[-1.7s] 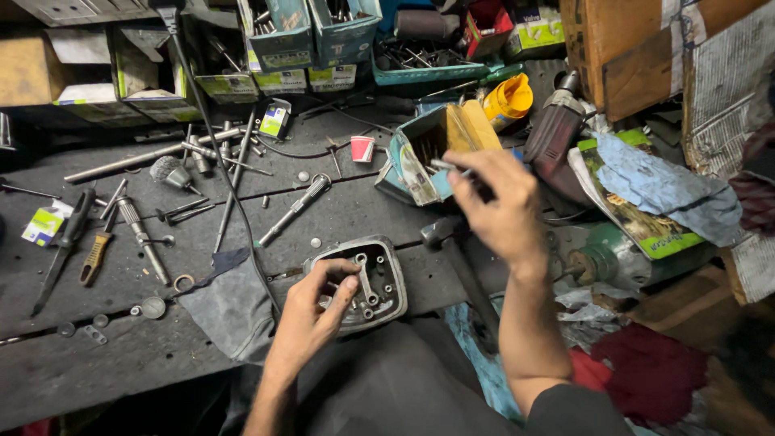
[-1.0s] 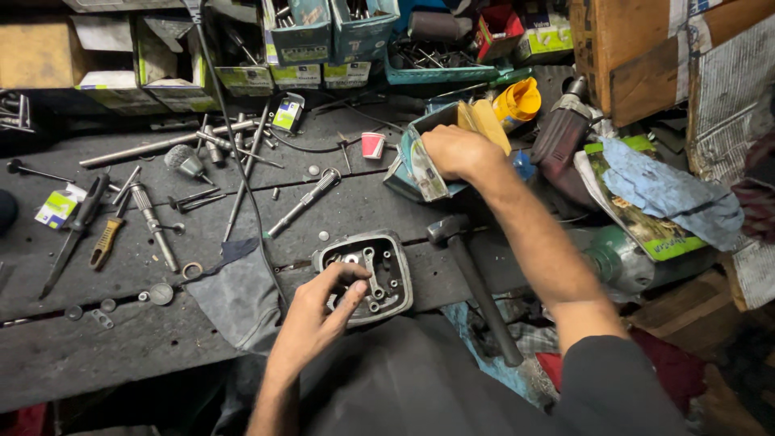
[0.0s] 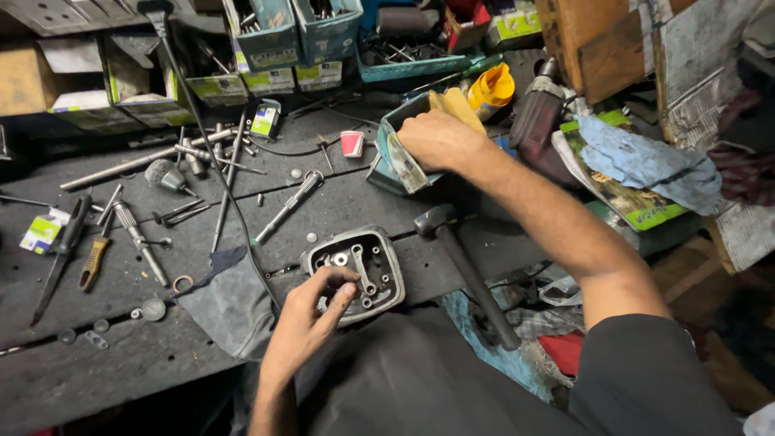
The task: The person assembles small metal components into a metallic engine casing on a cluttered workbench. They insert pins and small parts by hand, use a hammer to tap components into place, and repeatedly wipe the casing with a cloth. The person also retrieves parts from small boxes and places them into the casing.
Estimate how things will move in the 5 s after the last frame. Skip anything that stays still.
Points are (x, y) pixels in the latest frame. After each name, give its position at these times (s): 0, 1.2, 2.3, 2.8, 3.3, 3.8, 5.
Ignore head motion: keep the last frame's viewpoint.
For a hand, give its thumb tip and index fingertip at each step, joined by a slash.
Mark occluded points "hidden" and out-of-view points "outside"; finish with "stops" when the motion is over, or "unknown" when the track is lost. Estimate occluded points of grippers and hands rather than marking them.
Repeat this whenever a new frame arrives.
small dark metal sleeve: (344, 282) (366, 255) hidden hidden hidden hidden hidden
left hand: (352, 289)/(352, 277) (371, 269)/(367, 249) (333, 294)/(332, 278) (363, 329)/(381, 294) (362, 328)/(373, 297) (339, 285)/(329, 281) (363, 324)/(352, 325)
right hand: (416, 156)/(422, 150) (391, 258)/(396, 247) (415, 304)/(418, 288) (393, 313)/(394, 286) (398, 313)/(397, 287) (379, 310)/(400, 298) (388, 309)/(397, 298)

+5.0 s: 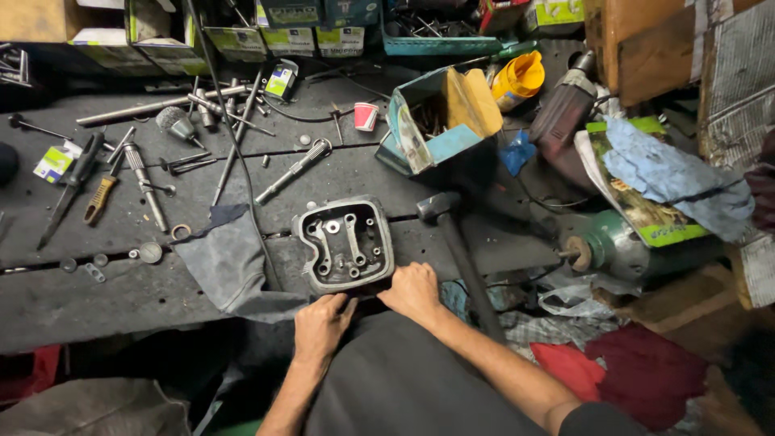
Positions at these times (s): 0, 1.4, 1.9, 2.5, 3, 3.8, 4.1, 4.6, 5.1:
teal cardboard box with a tan inner flap: (438, 121) (438, 121) (438, 121) (422, 106) (432, 103) (269, 236) (282, 249) (241, 245) (230, 272)
left hand: (354, 301)/(344, 300) (417, 196)/(401, 185) (417, 228)/(413, 201) (332, 234)/(331, 210) (319, 235)/(316, 210) (238, 255)/(272, 211) (249, 254)/(288, 225) (222, 249)/(266, 229) (213, 258)/(269, 248)
right hand: (382, 291)/(393, 281) (443, 218)/(439, 212) (507, 74)/(490, 64) (424, 113)/(427, 83) (425, 120)/(468, 61) (287, 275)/(235, 194) (258, 245)/(236, 207) (218, 247)/(200, 215) (183, 299)/(180, 238)

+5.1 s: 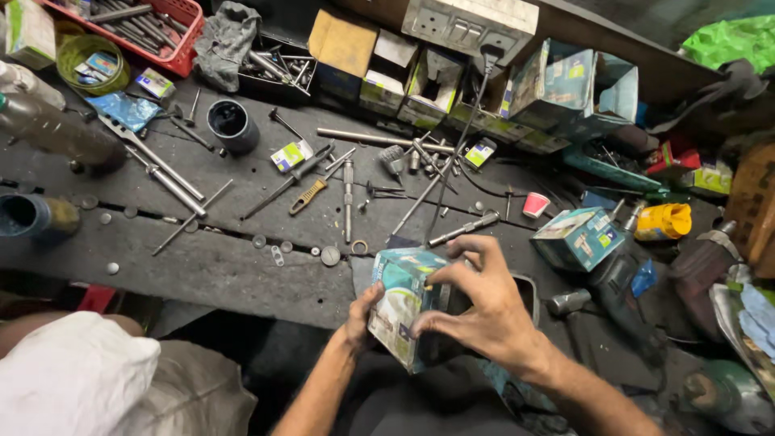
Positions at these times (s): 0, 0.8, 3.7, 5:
teal cardboard box with a tan inner flap: (408, 306) (485, 293) hidden hidden
left hand: (375, 284)/(414, 289) (440, 299)/(446, 281) unknown
right hand: (418, 327)/(440, 277) (527, 285)/(505, 267) (485, 333)/(508, 329) (595, 192)/(605, 173)

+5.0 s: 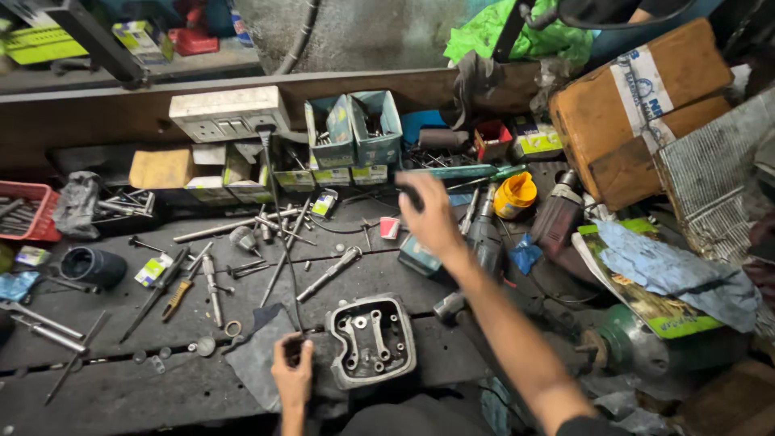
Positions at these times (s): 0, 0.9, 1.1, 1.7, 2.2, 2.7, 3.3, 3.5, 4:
worn open-top teal box: (375, 127) (419, 135) (419, 135) (439, 135) (424, 137) stops
small dark metal sleeve: (294, 348) (306, 349) (304, 351) (305, 352) (305, 353) (308, 349) stops
left hand: (308, 339)/(299, 333) (320, 348)/(312, 340) (318, 350)/(310, 343) (318, 350)/(311, 343) (317, 348)/(312, 343) (320, 345)/(315, 341) stops
right hand: (402, 201)/(399, 183) (446, 155)/(436, 151) (447, 150)/(439, 145) (479, 148)/(468, 141) (463, 147)/(447, 134) (363, 139)/(369, 127) (361, 153)/(363, 136) (375, 168)/(367, 145) (367, 154)/(362, 144)

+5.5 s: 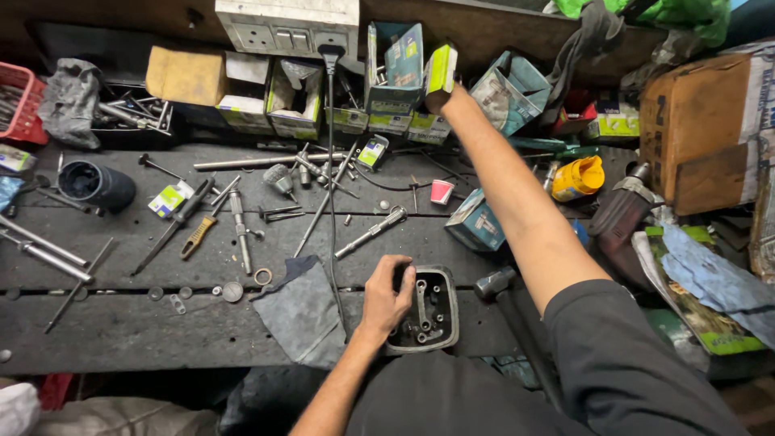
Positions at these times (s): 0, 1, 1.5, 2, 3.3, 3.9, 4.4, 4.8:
short silver metal pin: hidden (495, 181) (475, 269) (471, 266) hidden hidden hidden hidden
left hand: (410, 269)/(405, 259) (407, 267)/(401, 257) (454, 298)/(453, 271) (469, 279)/(465, 260) (426, 286)/(426, 271) stops
right hand: (403, 77)/(393, 64) (502, 183)/(506, 172) (487, 273)/(490, 260) (467, 271)/(461, 260) (420, 109)/(423, 102) (423, 96)/(430, 82) (425, 99)/(429, 87) (476, 117)/(481, 102)

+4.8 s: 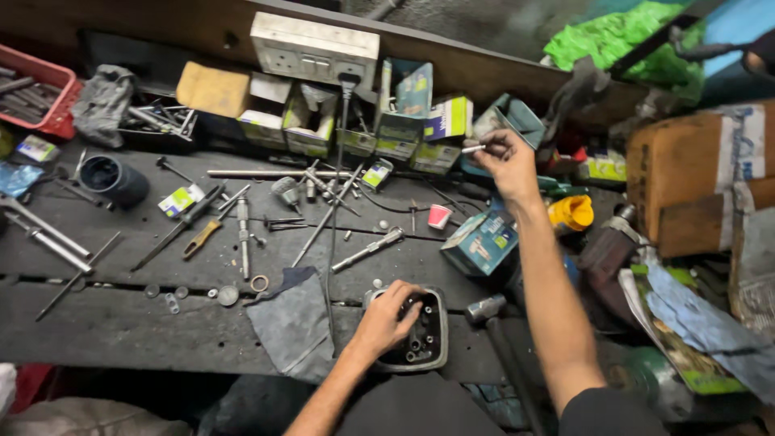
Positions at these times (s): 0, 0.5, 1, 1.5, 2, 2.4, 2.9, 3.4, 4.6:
small white, lime and blue lidded box: (447, 126) (447, 126) (447, 126) (447, 126) (447, 126) (447, 126) (447, 126) (447, 126) (436, 108)
short silver metal pin: (475, 149) (495, 220) (418, 296) (417, 312) (422, 311) (423, 310) (421, 312) (421, 307) hidden
small dark metal sleeve: hidden hidden (398, 311) (404, 314) (403, 312) (402, 313) (402, 315) (401, 312) (338, 297)
left hand: (420, 307)/(421, 293) (417, 308)/(418, 294) (408, 320)/(404, 296) (420, 321)/(415, 303) (416, 320)/(410, 303) (415, 323)/(408, 306) (416, 325)/(408, 308) (415, 322)/(407, 305) (351, 295)/(344, 283)
right hand: (476, 152)/(481, 139) (503, 221)/(495, 208) (421, 296)/(416, 294) (416, 317)/(408, 314) (429, 316)/(425, 308) (428, 315)/(429, 303) (428, 316)/(438, 307) (424, 310)/(427, 299) (436, 127)/(435, 118)

